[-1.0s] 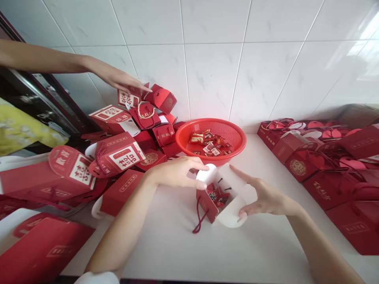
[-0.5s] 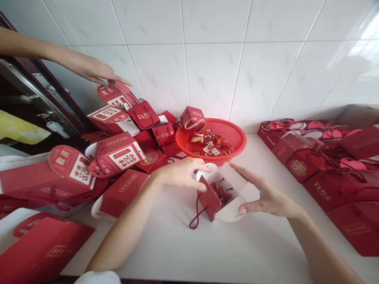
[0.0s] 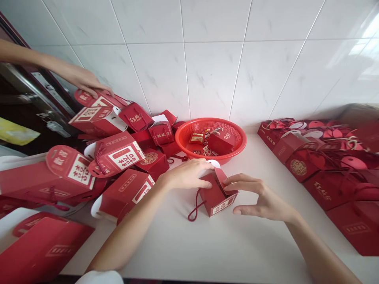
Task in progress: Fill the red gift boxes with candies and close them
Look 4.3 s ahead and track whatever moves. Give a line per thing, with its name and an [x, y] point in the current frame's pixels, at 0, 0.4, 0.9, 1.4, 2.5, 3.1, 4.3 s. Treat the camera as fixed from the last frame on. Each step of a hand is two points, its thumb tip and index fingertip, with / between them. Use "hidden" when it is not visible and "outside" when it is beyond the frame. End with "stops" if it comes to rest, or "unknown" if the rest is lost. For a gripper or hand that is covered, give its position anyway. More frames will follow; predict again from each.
red gift box with double-happiness label and red cord: [217, 194] [217, 195] [221, 197] [222, 194] [279, 229] [284, 220] [268, 199]
left hand: [210, 186]/[222, 169] [211, 185]/[213, 170] [225, 180]/[219, 183] [223, 193]/[224, 176] [224, 180]/[225, 164] [237, 177]/[238, 167] [265, 187]/[253, 180]
right hand: [234, 213]/[224, 190] [228, 208]/[223, 199] [226, 188]/[230, 187] [230, 175]/[233, 189] [254, 171]/[254, 176] [274, 173]/[273, 179] [264, 167]/[261, 169]

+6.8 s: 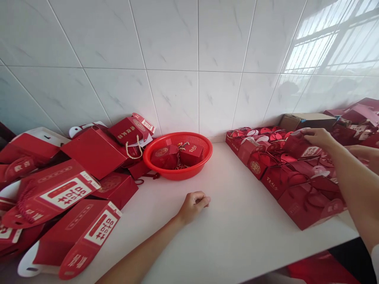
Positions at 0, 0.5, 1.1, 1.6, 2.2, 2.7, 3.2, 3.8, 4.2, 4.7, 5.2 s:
red gift box with gold emblem and beige rope: [191, 154] [191, 154] [189, 153] [191, 151] [191, 176] [165, 222] stops
red gift box with white-lined flap: [165, 157] [165, 157] [165, 157] [165, 157] [165, 157] [165, 157] [158, 149] [159, 149] [157, 148] [153, 144] [144, 113]
red gift box with gold lettering and beige rope: [127, 133] [127, 133] [127, 133] [150, 144] [147, 140] [126, 137] hidden hidden hidden hidden [141, 146]
red plastic basket: [178, 155] [178, 155] [178, 155] [178, 155] [178, 155] [178, 155] [178, 155] [178, 155] [183, 160] [187, 158] [191, 157]
left hand: [210, 198]/[206, 209] [210, 199]/[207, 209] [189, 163]/[192, 161] [177, 156]/[186, 141] [171, 152]/[175, 151] [152, 134]/[156, 136] [146, 136]/[147, 141] [146, 137]/[141, 145] [145, 138]/[139, 147] [139, 138]/[131, 148] [126, 107]/[127, 115]
right hand: [303, 136]/[297, 136] [289, 124]/[300, 128] [185, 159]/[186, 146] [189, 151]/[196, 140] [201, 173]/[195, 163] [185, 244]/[171, 201] [213, 209]/[202, 199] [197, 174]/[194, 165] [192, 178]/[192, 178] [196, 173]/[197, 173] [200, 172]/[202, 171]

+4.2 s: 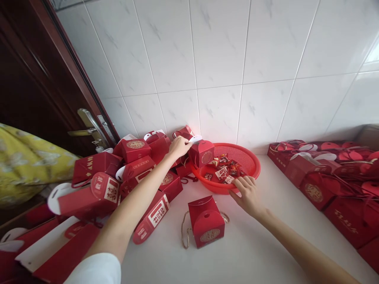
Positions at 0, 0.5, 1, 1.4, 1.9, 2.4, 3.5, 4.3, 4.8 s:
red gift box with gold emblem and beige rope: [206, 222] [206, 222] [206, 222] [206, 222] [206, 222] [207, 220] [213, 216] [224, 207] [226, 206]
red gift box with white-lined flap: [202, 153] [198, 149] [194, 123] [206, 133] [202, 137] stops
red plastic basket: [226, 167] [229, 165] [232, 165] [232, 163] stops
left hand: [192, 143]/[187, 151] [188, 143]/[182, 151] [182, 118]/[181, 125] [199, 130]/[202, 130] [218, 151]/[217, 144] [214, 204]/[215, 191] [211, 197]/[215, 189] [206, 209]/[216, 181] [229, 167]/[233, 162]
right hand: [231, 186]/[231, 186] [235, 182]/[237, 183] [240, 182]/[242, 181] [241, 182]/[242, 183] [243, 182]/[241, 181] [222, 209]/[219, 203] [219, 225]/[216, 222] [235, 214]/[241, 195] [244, 146]/[243, 147]

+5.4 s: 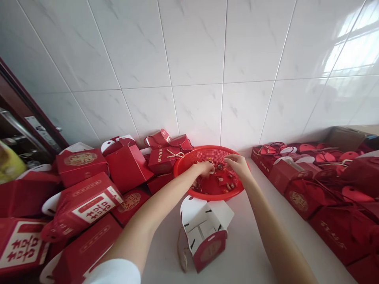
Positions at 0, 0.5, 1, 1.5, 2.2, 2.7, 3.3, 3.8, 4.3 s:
handful of wrapped candies with red-and-white packet: hidden [204, 160] [204, 162] [201, 158] [201, 158] [203, 162] [205, 169] hidden hidden
handful of small wrapped candies: hidden hidden hidden hidden [221, 165] [220, 168] [228, 161] [234, 156] [238, 154]
left hand: [207, 179]/[213, 177] [214, 170]/[217, 158] [213, 171]/[215, 159] [211, 165]/[212, 161] [213, 169]/[214, 159] [214, 170]/[214, 161] [210, 171]/[210, 173] unknown
right hand: [224, 159]/[223, 160] [215, 162]/[215, 162] [214, 166]/[218, 166] [215, 169]/[218, 167] [218, 170]/[220, 166] [215, 172]/[217, 167] [221, 160]/[226, 160] [228, 156]/[234, 157] [234, 153]/[238, 154]

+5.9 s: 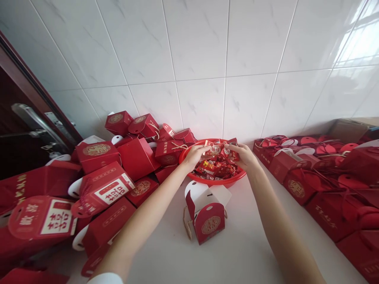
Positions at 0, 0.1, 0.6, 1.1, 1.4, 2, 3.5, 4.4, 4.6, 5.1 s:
red gift box with gold emblem and beige rope: [207, 214] [207, 214] [207, 214] [207, 214] [207, 214] [207, 214] [199, 216] [204, 214] [203, 216] [205, 220]
handful of wrapped candies with red-and-white packet: [211, 148] [210, 148] [188, 155] [187, 160] [185, 160] [197, 164] [199, 213] [199, 213] [199, 213] hidden
handful of small wrapped candies: [231, 145] [229, 145] [211, 174] [208, 178] [202, 169] [206, 158] hidden hidden hidden hidden
left hand: [211, 145]/[211, 151] [208, 144]/[208, 151] [184, 149]/[185, 152] [182, 152]/[184, 154] [181, 151]/[182, 154] [194, 159]/[198, 161] [184, 227]/[193, 206] [185, 225]/[199, 199] [182, 229]/[203, 192] [199, 219]/[205, 188]
right hand: [223, 146]/[229, 147] [221, 148]/[226, 149] [204, 173]/[207, 173] [191, 169]/[199, 180] [190, 169]/[198, 180] [203, 166]/[204, 165] unknown

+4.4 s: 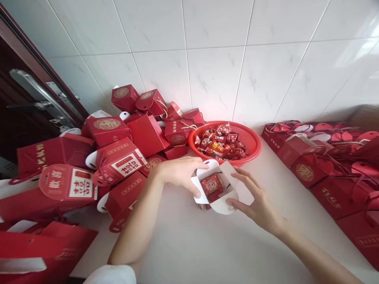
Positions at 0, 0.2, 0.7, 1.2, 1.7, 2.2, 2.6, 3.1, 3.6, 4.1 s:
red gift box with gold emblem and beige rope: [216, 189] [215, 190] [216, 194] [219, 196] [222, 197] [225, 202] [227, 191] [232, 184] [239, 188] [246, 189]
left hand: [199, 197]/[211, 176] [196, 199]/[214, 169] [210, 193]/[215, 167] [220, 184]/[214, 186] [219, 194]/[223, 182] [220, 191]/[227, 183] [228, 160]/[231, 143] [240, 174]/[249, 148] [239, 168]/[241, 136] [244, 173]/[240, 172]
right hand: [229, 197]/[230, 176] [228, 201]/[228, 176] [230, 210]/[223, 186] [228, 186]/[228, 176] [232, 178]/[235, 190] [224, 181]/[233, 186] [230, 162]/[233, 169] [226, 160]/[228, 150] [237, 155]/[235, 158] [239, 157]/[244, 157]

